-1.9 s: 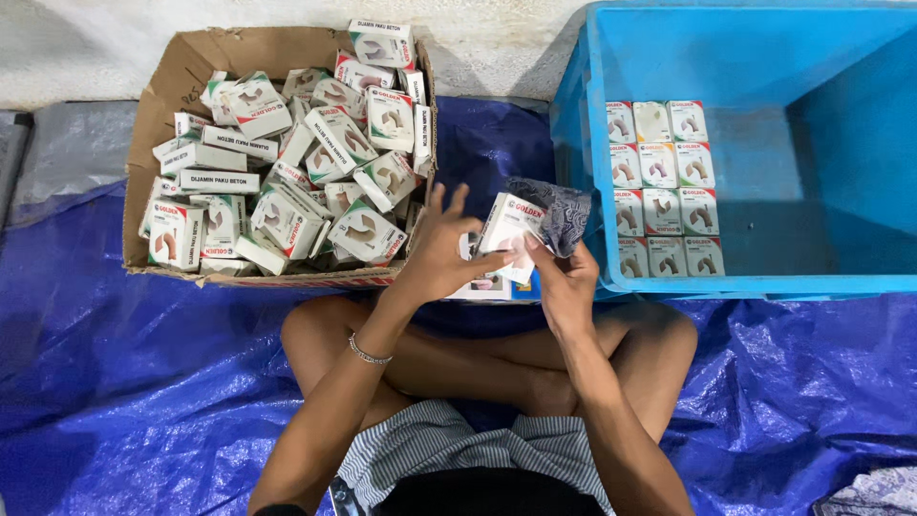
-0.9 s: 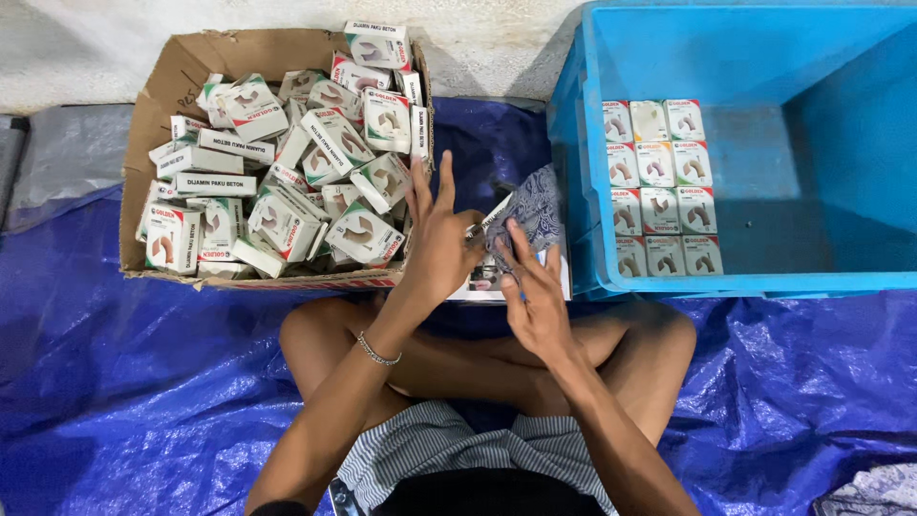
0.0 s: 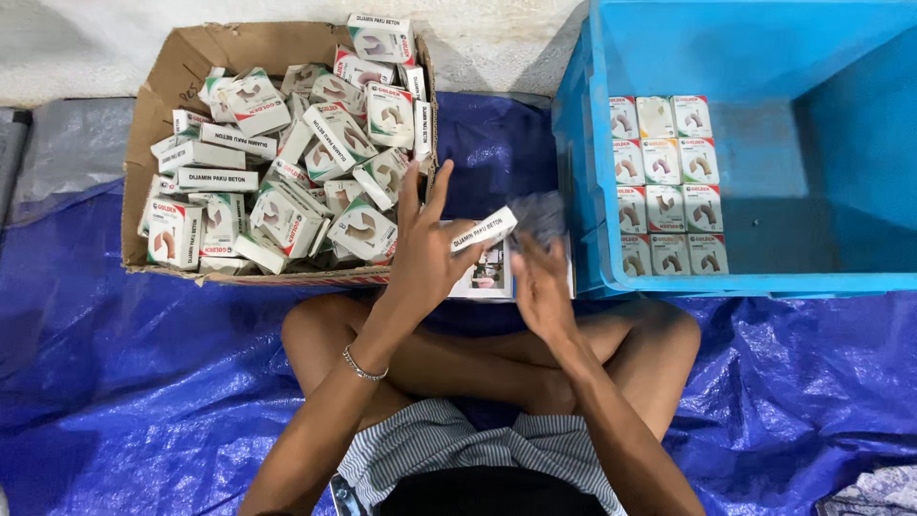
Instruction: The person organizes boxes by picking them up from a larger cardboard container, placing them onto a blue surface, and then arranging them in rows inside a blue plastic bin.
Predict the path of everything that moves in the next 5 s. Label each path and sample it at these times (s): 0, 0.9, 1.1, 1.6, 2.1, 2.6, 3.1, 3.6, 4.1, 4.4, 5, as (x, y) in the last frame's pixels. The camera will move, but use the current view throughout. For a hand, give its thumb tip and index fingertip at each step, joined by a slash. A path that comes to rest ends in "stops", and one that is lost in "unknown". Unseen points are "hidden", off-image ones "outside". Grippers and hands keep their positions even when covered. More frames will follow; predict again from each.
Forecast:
small white Golden cable clip box: (483, 231) (530, 229) (539, 231) (576, 219) (650, 199) (669, 215) (650, 223) hidden hidden hidden hidden
blue patterned cloth: (537, 225) (482, 252) stops
left hand: (488, 242)/(475, 229) (513, 227)/(507, 234) (539, 251)/(518, 217) (552, 267)/(535, 212) (619, 241)/(610, 188) (631, 253)/(659, 184) (641, 240)/(633, 228) (627, 233)/(623, 232) (621, 227)/(606, 246) (618, 242)/(611, 244) (634, 265)/(623, 243)
right hand: (515, 259)/(503, 249) (518, 280)/(575, 195) (535, 278)/(577, 197) (578, 267)/(610, 181) (666, 251)/(681, 158) (684, 224)/(678, 188) (653, 231)/(645, 216) (638, 252)/(627, 241) (632, 255)/(628, 221) (623, 242)/(623, 223) (621, 257)/(610, 221)

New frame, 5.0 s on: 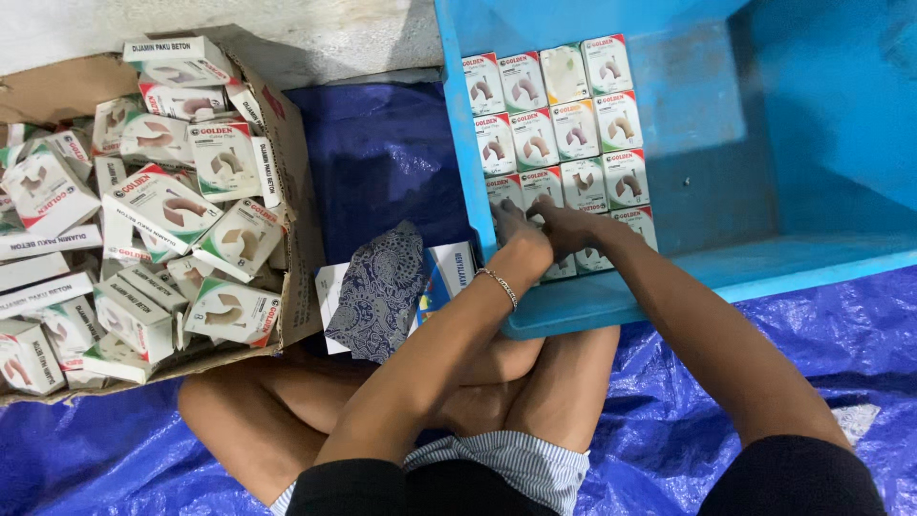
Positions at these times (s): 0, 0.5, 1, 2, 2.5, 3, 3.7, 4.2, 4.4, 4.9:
small white Golden cable clip box: (232, 311) (232, 311) (232, 311) (232, 311) (235, 294) (234, 300) (205, 306) (324, 309) (354, 307) (371, 304)
left hand: (550, 266)/(541, 236) (541, 247)/(550, 197) (533, 251)/(538, 238) (429, 298)/(434, 262) (266, 302)/(251, 295) (252, 323)/(226, 320) (198, 344)/(169, 320) (341, 345)/(294, 272) (364, 344)/(328, 276) (373, 340)/(348, 276)
right hand: (537, 256)/(526, 208) (544, 244)/(539, 191) (540, 275)/(545, 210) (427, 281)/(407, 226) (273, 320)/(264, 306) (263, 319)/(261, 286) (208, 316)/(253, 282) (326, 322)/(348, 296) (379, 286)/(395, 271) (405, 330)/(397, 265)

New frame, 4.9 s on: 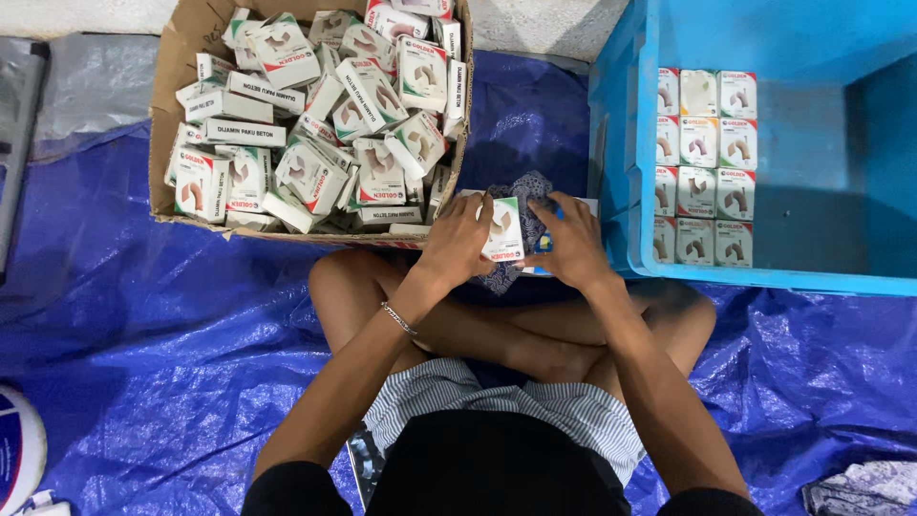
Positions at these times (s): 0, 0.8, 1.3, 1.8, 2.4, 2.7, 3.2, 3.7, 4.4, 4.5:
blue patterned cloth: (521, 222) (531, 231) (531, 235) (523, 240) (574, 223) (548, 226) (540, 212) (527, 245) (519, 241) (526, 251)
left hand: (488, 265)/(489, 198) (493, 262)/(490, 198) (492, 259)/(493, 195) (493, 262)/(493, 194) (494, 263)/(499, 196) (497, 259)/(499, 181) (493, 266)/(497, 195) stops
right hand: (521, 262)/(533, 202) (540, 253)/(547, 245) (498, 278)/(545, 202) (515, 256)/(533, 251) (576, 226)/(566, 208) (553, 234)/(546, 211) (556, 228)/(532, 205) (518, 272)/(509, 249) (511, 271)/(504, 246) (512, 278)/(508, 255)

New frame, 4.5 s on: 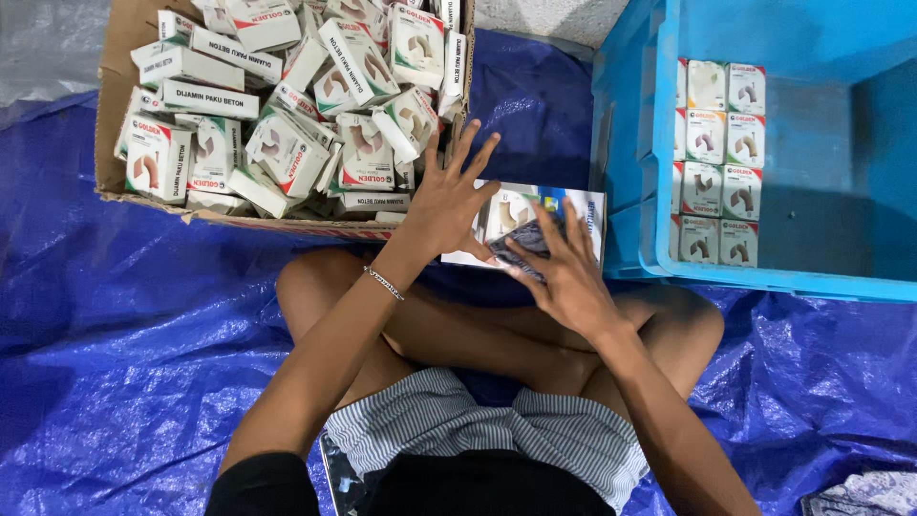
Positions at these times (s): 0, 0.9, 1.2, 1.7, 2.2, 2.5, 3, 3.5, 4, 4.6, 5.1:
blue patterned cloth: (524, 245) (541, 220) (516, 211) (532, 229) (520, 212) (532, 234) (515, 212) (545, 204) (529, 231) (518, 233) (529, 198)
right hand: (510, 274)/(505, 249) (527, 239)/(527, 216) (493, 231)/(497, 206) (520, 249)/(517, 235) (496, 238)/(499, 213) (511, 258)/(510, 239) (489, 242)/(493, 212) (514, 224)/(524, 193) (509, 263)/(505, 238) (496, 268)/(491, 245) (502, 221)/(502, 195)

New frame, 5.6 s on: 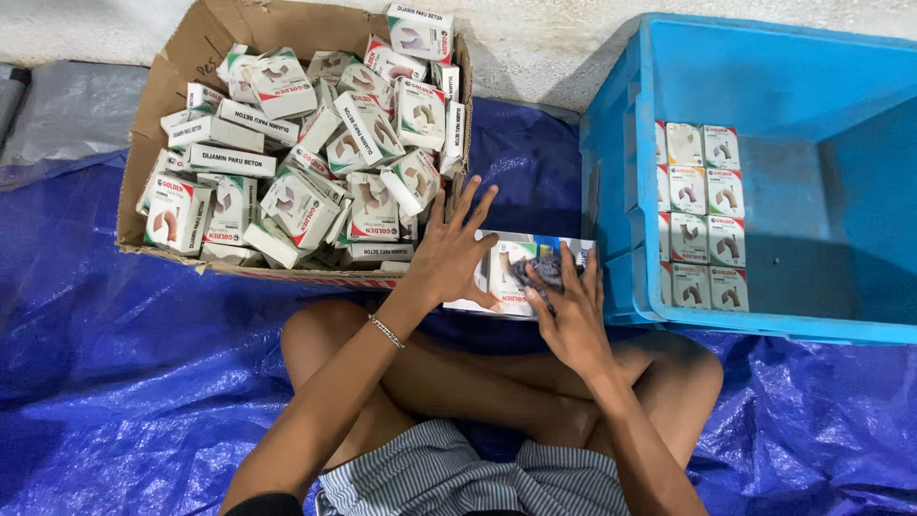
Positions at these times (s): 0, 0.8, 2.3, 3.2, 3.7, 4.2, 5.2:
blue patterned cloth: (539, 271) (530, 297) (538, 296) (528, 246) (514, 269) (522, 252) (536, 270)
right hand: (528, 296)/(526, 274) (516, 329)/(509, 301) (522, 320)/(525, 292) (501, 271)/(498, 243) (495, 308)/(482, 292) (498, 283)/(491, 259) (526, 290)/(527, 263)

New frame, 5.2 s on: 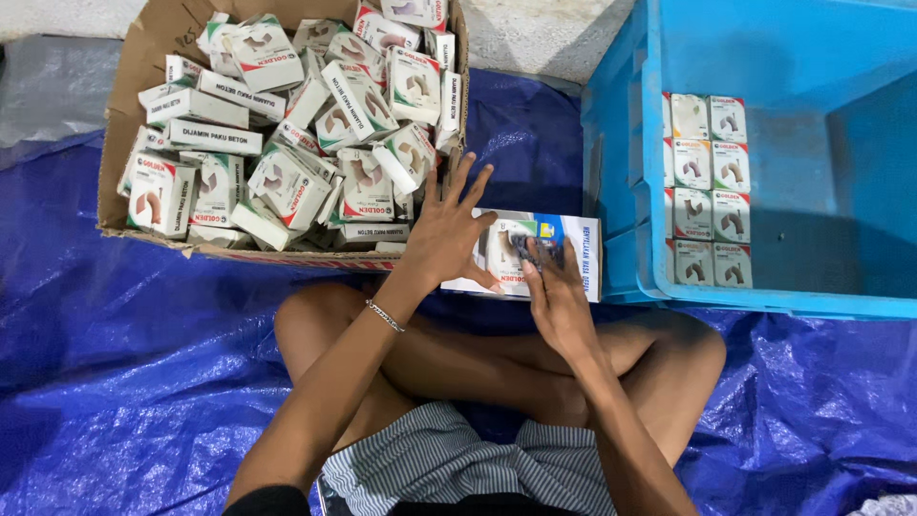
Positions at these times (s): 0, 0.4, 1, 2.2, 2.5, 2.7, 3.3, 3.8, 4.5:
blue patterned cloth: (536, 249) (536, 278) (534, 223) (546, 260) (546, 265) (546, 277) (544, 249) (552, 248) (545, 225)
right hand: (525, 269)/(526, 242) (525, 297)/(522, 268) (512, 239)/(524, 208) (530, 264)/(549, 235) (530, 268)/(550, 242) (532, 279)/(545, 254) (537, 250)/(542, 234) (551, 249)/(549, 230) (544, 223)/(540, 227)

